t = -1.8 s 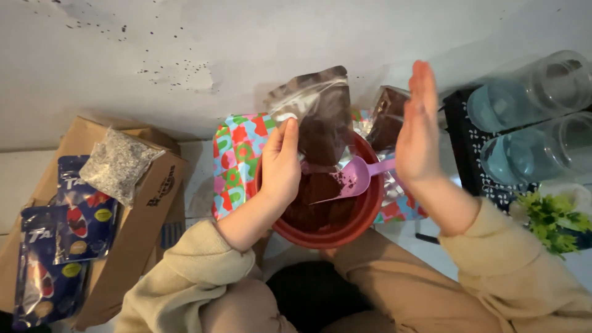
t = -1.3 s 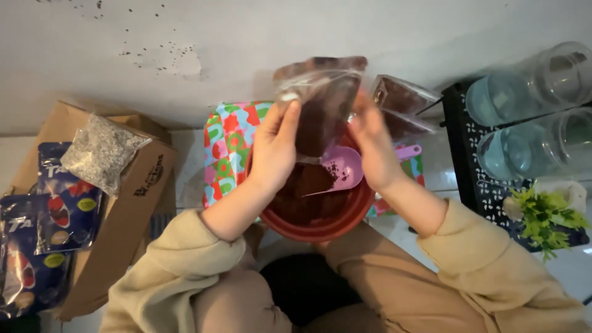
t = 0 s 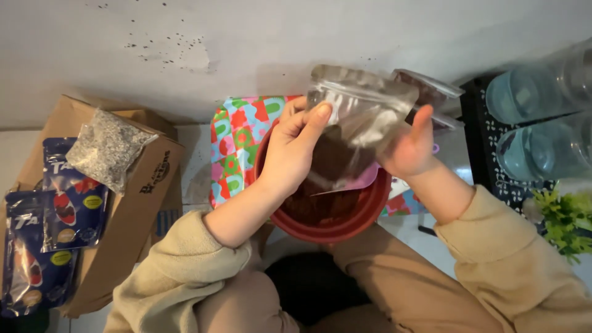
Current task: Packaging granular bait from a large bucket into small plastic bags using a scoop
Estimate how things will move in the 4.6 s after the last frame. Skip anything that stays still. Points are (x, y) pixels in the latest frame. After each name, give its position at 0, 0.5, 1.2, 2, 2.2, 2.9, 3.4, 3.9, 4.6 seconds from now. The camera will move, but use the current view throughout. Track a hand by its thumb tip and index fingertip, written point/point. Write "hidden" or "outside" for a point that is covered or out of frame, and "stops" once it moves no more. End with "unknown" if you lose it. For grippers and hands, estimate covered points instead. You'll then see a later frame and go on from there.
clear and silver zip pouch of brown bait: (353, 125) (354, 108) (331, 125) (335, 135) (343, 137) (331, 135) (321, 162) (317, 164) (332, 160)
left hand: (323, 112)/(324, 137) (316, 108)/(315, 133) (308, 99)/(319, 116) (329, 128)/(324, 128) (337, 140)/(328, 135) (329, 137)/(310, 144) (306, 176)/(340, 156) (313, 178)/(341, 172) (321, 175)/(341, 169)
right hand: (432, 107)/(348, 95) (420, 110)/(356, 112) (369, 136)/(346, 128) (334, 151)/(329, 136) (369, 140)/(367, 94) (338, 139)/(355, 124) (341, 142)/(342, 144) (355, 139)/(348, 147) (361, 177)/(352, 178)

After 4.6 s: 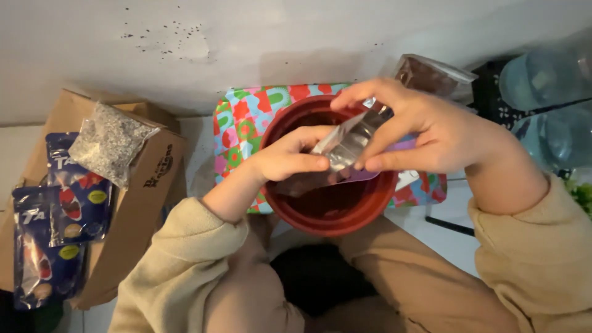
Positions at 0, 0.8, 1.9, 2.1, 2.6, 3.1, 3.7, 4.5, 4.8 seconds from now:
clear and silver zip pouch of brown bait: (339, 150) (297, 114) (280, 125) (278, 126) (285, 121) (290, 122) (289, 123) (295, 129) (298, 127)
pink plastic scoop: (379, 159) (368, 162) (366, 154) (365, 153) (363, 153) (364, 161) (374, 158) (400, 142) (400, 146)
left hand: (327, 165)/(348, 159) (303, 128)/(311, 93) (290, 137)/(301, 108) (277, 130)/(299, 107) (293, 135)/(286, 100) (278, 130)/(280, 109) (282, 134)/(283, 110) (290, 141)/(288, 116) (292, 142)/(291, 116)
right hand: (369, 167)/(360, 168) (342, 163)/(341, 139) (335, 165)/(335, 138) (335, 164)/(334, 139) (337, 162)/(335, 137) (342, 200)/(335, 143) (371, 187)/(352, 140) (388, 169)/(383, 123) (398, 174)/(382, 129)

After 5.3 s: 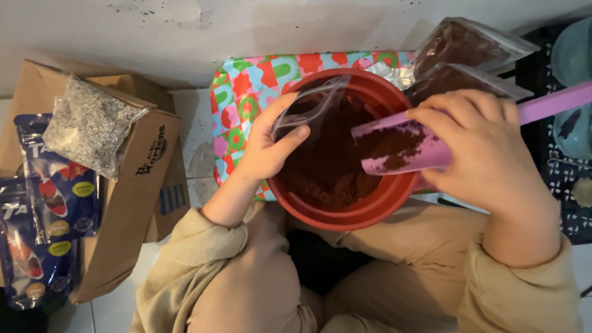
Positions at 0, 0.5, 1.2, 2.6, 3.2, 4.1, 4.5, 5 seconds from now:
clear and silver zip pouch of brown bait: (311, 111) (311, 109) (315, 107) (330, 99) stops
pink plastic scoop: (433, 137) (410, 140) (381, 145) (382, 142) (383, 141) (375, 155) (418, 146) (418, 143)
left hand: (305, 128)/(304, 97) (306, 126)/(307, 96) (310, 121)/(310, 93) (325, 137)/(302, 80) (321, 142)/(303, 101) (322, 132)/(302, 98) (321, 133)/(302, 99) (323, 137)/(301, 84)
right hand: (428, 172)/(412, 116) (382, 164)/(357, 132) (364, 179)/(344, 135) (353, 178)/(341, 133) (358, 179)/(340, 135) (354, 193)/(332, 150) (398, 176)/(399, 122) (406, 177)/(401, 120)

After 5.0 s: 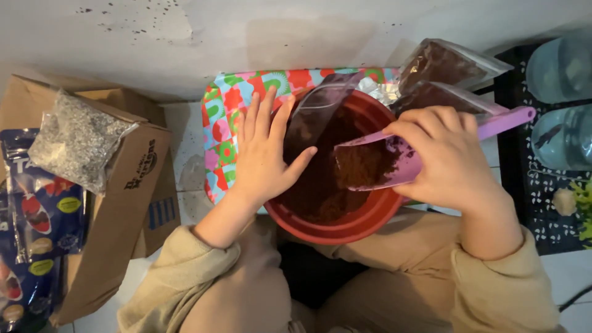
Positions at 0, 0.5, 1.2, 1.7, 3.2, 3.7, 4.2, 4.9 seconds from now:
pink plastic scoop: (405, 155) (401, 156) (398, 163) (421, 157) (418, 160) (420, 154) (405, 170) (365, 171)
left hand: (313, 150)/(291, 99) (313, 149)/(292, 100) (314, 150)/(294, 103) (313, 150)/(294, 106) (314, 151)/(297, 112) stops
right hand: (394, 188)/(388, 133) (385, 188)/(382, 134) (386, 194)/(380, 140) (402, 192)/(402, 136) (389, 196)/(396, 132) (394, 191)/(405, 124) (384, 182)/(361, 161) (338, 202)/(326, 164)

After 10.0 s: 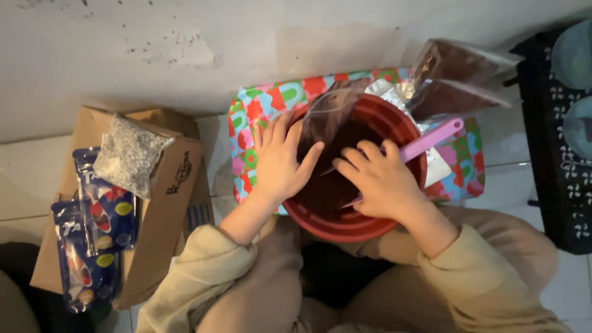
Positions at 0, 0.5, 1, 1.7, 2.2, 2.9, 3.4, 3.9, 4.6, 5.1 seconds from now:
pink plastic scoop: (381, 162) (380, 162) (381, 163) (381, 163) (382, 163) (382, 163) (382, 163) (382, 162) (384, 160) (416, 144)
right hand: (357, 206)/(338, 164) (356, 205)/(339, 165) (356, 206)/(339, 165) (357, 206)/(339, 165) (356, 207)/(339, 166) (359, 205)/(340, 164) (358, 205)/(339, 164) (358, 205)/(339, 164) (357, 203)/(341, 162) (394, 179)/(401, 117)

